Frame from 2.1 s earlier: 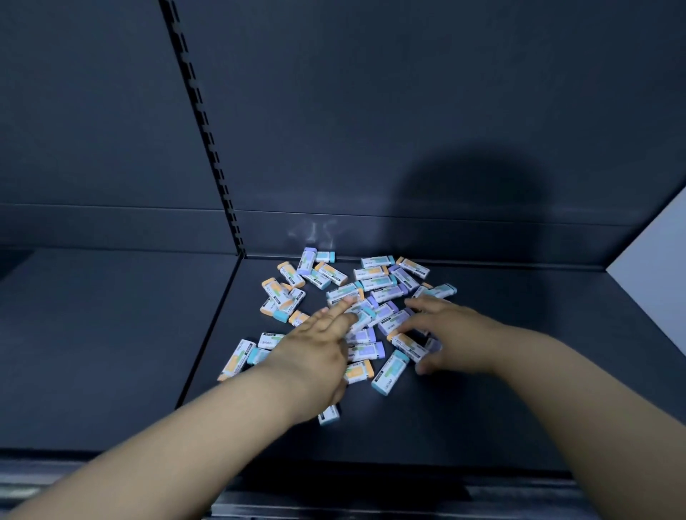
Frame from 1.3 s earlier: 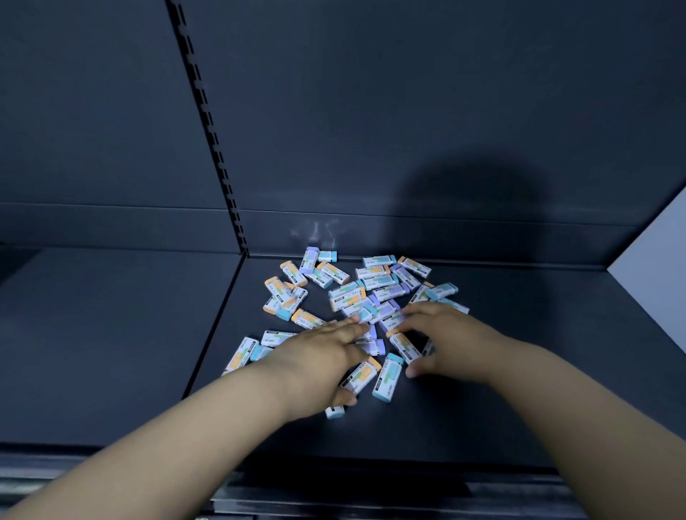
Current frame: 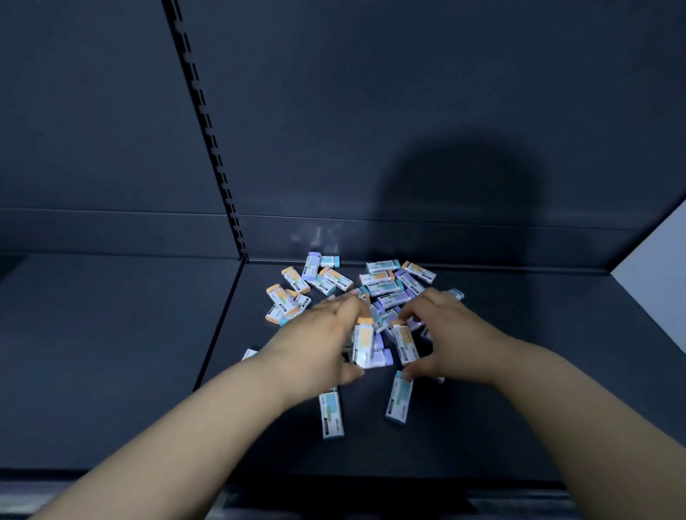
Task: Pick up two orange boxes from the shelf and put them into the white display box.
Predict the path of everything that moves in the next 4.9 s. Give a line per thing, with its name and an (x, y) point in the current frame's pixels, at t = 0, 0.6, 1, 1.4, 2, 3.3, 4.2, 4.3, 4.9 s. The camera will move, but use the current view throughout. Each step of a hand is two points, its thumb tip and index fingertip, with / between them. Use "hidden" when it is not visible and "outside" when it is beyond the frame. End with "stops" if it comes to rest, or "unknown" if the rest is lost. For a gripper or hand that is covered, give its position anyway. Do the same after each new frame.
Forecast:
small orange and white box: (363, 342) (332, 349) (296, 390) (113, 410) outside outside outside outside outside
small orange and white box: (404, 343) (370, 343) (331, 378) (154, 395) outside outside outside outside outside
left hand: (368, 363)/(373, 308) (340, 375)/(344, 307) (311, 414)/(303, 337) (123, 452)/(130, 368) outside outside outside outside outside
right hand: (394, 374)/(390, 314) (356, 378)/(358, 309) (317, 420)/(313, 337) (130, 445)/(152, 356) outside outside outside outside outside

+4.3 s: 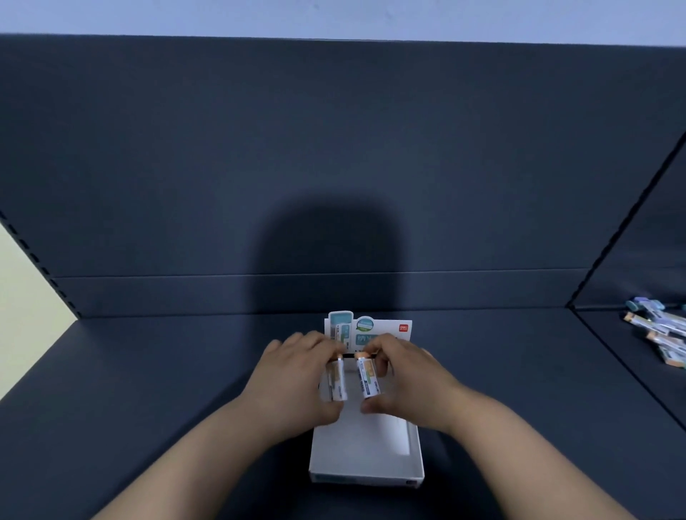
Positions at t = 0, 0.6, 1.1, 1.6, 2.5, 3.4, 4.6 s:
small orange and white box: (338, 377) (341, 380) (347, 383) (331, 386) (337, 393) (335, 393) (330, 384)
small orange and white box: (368, 375) (364, 382) (363, 383) (357, 391) (359, 404) (352, 394) (341, 382)
left hand: (347, 392)/(351, 335) (352, 396)/(349, 332) (366, 404)/(356, 340) (348, 410)/(345, 351) (347, 410)/(345, 367) (342, 397)/(339, 372) (339, 356)/(345, 336)
right hand: (355, 405)/(359, 353) (350, 410)/(357, 357) (343, 412)/(356, 359) (346, 420)/(348, 364) (350, 423)/(349, 381) (342, 410)/(342, 378) (406, 366)/(419, 355)

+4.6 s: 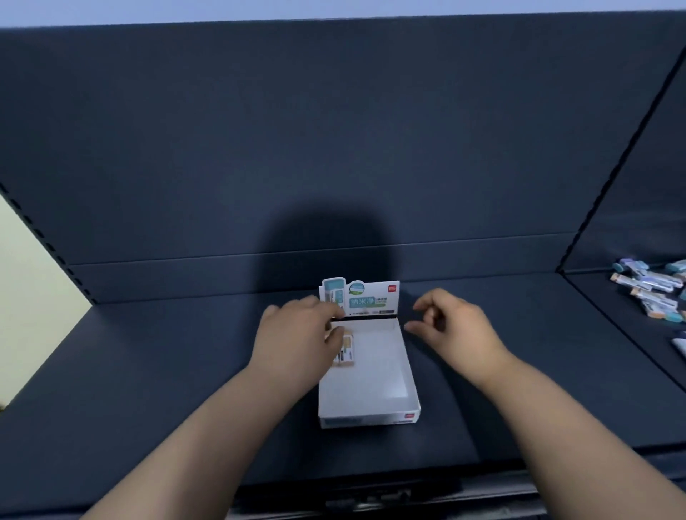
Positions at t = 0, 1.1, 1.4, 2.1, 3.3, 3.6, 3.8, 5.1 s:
left hand: (342, 316)/(347, 300) outside/(657, 356) outside/(675, 329) outside/(672, 338) outside/(665, 323) outside/(661, 322) outside/(659, 319) outside/(660, 313)
right hand: (405, 325)/(417, 313) outside outside outside outside outside outside outside

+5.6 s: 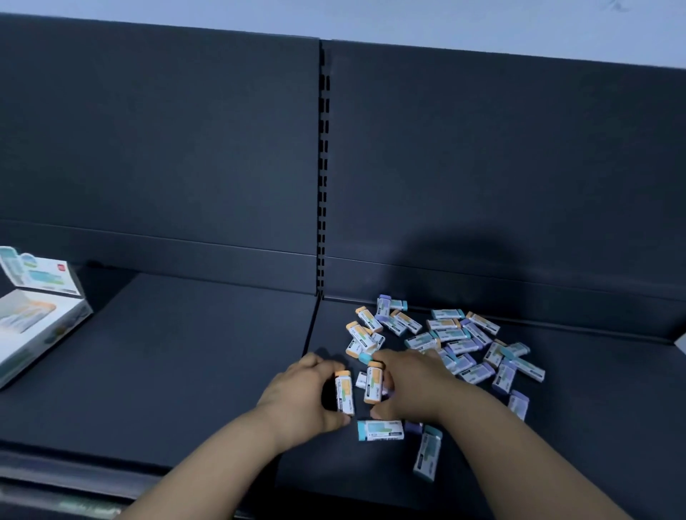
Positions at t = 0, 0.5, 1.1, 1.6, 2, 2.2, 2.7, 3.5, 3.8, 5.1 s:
small orange and white box: (344, 392) (268, 374) (163, 366) (51, 310) (30, 317) (37, 319) (36, 320) (34, 314) hidden (40, 316)
small orange and white box: (374, 383) (289, 369) (185, 361) (81, 310) (48, 315) (53, 321) (65, 323) (40, 315) hidden (52, 317)
left hand: (354, 415)/(350, 360) (270, 391)/(281, 337) (162, 381)/(179, 323) (48, 322)/(69, 277) (18, 324)/(54, 291) (23, 320)/(55, 299) (20, 321)/(51, 302) (20, 317)/(47, 299) (28, 302)/(63, 285) (245, 382)/(265, 352)
right hand: (370, 407)/(375, 372) (275, 388)/(285, 335) (167, 378)/(187, 321) (55, 326)/(92, 276) (23, 323)/(52, 293) (35, 323)/(61, 301) (50, 329)/(69, 308) (15, 318)/(54, 294) (66, 306)/(97, 287) (295, 388)/(308, 363)

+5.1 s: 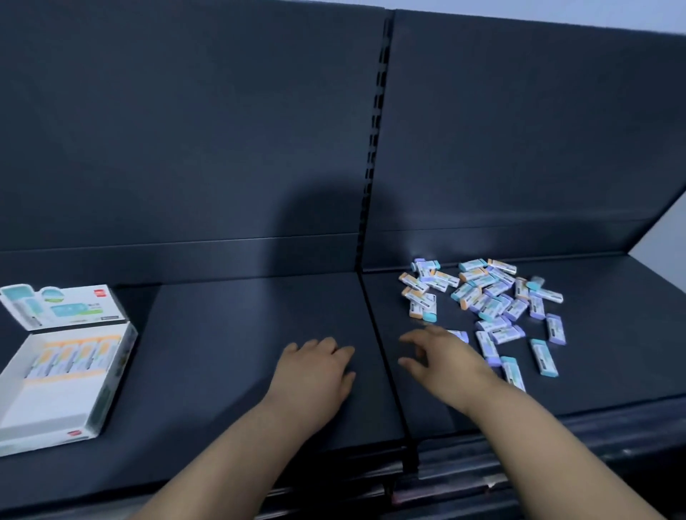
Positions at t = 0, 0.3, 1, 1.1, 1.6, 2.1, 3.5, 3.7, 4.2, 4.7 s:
small orange and white box: (417, 296) (417, 296) (417, 296) (418, 296) (428, 289) (429, 304) (436, 299) (426, 305) (408, 328) (415, 324)
small orange and white box: (416, 309) (416, 309) (416, 309) (416, 309) (416, 309) (416, 309) (416, 309) (416, 309) (412, 302) (427, 301)
left hand: (355, 361)/(355, 331) (374, 367)/(373, 342) (410, 326)/(404, 304) (414, 323)/(407, 301) (424, 309)/(415, 304) (424, 309)/(421, 297) (446, 313)/(424, 271) (440, 316)/(414, 279) (422, 336)/(398, 298) (428, 331)/(410, 294)
right hand: (399, 354)/(395, 332) (426, 344)/(424, 323) (425, 306)/(424, 287) (424, 305)/(424, 287) (442, 288)/(438, 292) (427, 307)/(436, 299) (437, 299)/(448, 313) (430, 303)/(438, 322) (408, 313)/(408, 284) (427, 312)/(423, 288)

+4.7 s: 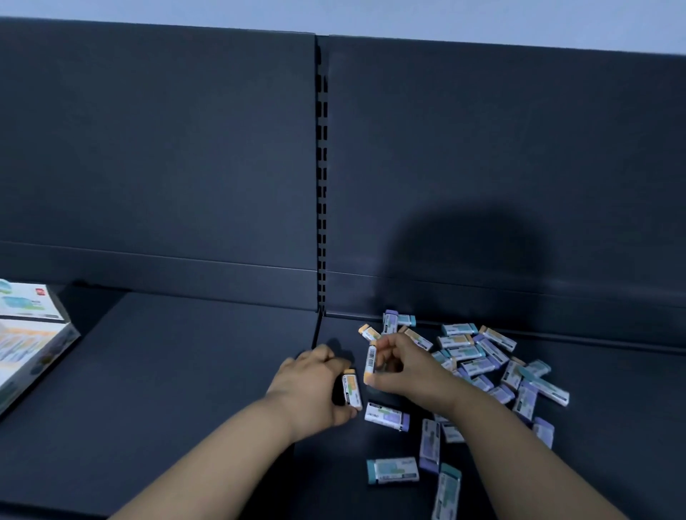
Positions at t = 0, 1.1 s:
small orange and white box: (352, 389) (336, 378)
small orange and white box: (370, 365) (354, 369)
left hand: (360, 403)/(356, 352) (345, 396)/(341, 341)
right hand: (362, 379)/(369, 348) (349, 386)/(347, 344)

